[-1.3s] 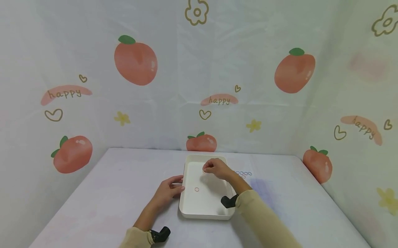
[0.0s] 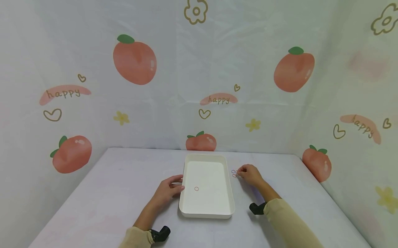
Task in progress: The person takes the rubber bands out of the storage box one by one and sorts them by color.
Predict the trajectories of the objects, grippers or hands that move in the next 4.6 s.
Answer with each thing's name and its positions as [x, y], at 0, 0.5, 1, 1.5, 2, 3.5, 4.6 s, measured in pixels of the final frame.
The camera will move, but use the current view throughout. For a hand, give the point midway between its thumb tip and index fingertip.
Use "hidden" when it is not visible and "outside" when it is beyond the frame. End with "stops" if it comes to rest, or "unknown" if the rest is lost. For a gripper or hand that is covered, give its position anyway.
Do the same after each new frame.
right hand: [237, 175] [238, 176] [238, 175] [235, 167] [224, 164] [197, 183] [197, 191]

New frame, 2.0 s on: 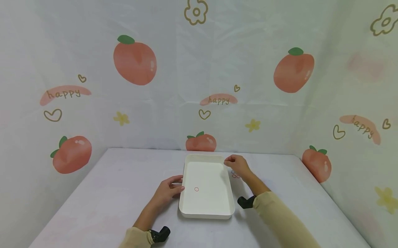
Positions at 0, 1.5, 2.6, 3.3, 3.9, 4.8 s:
red rubber band: [197, 189] [197, 189] [198, 190] [205, 178] [226, 173] [247, 176]
right hand: [224, 164] [197, 183] [197, 191] [203, 179] [225, 172] [246, 177]

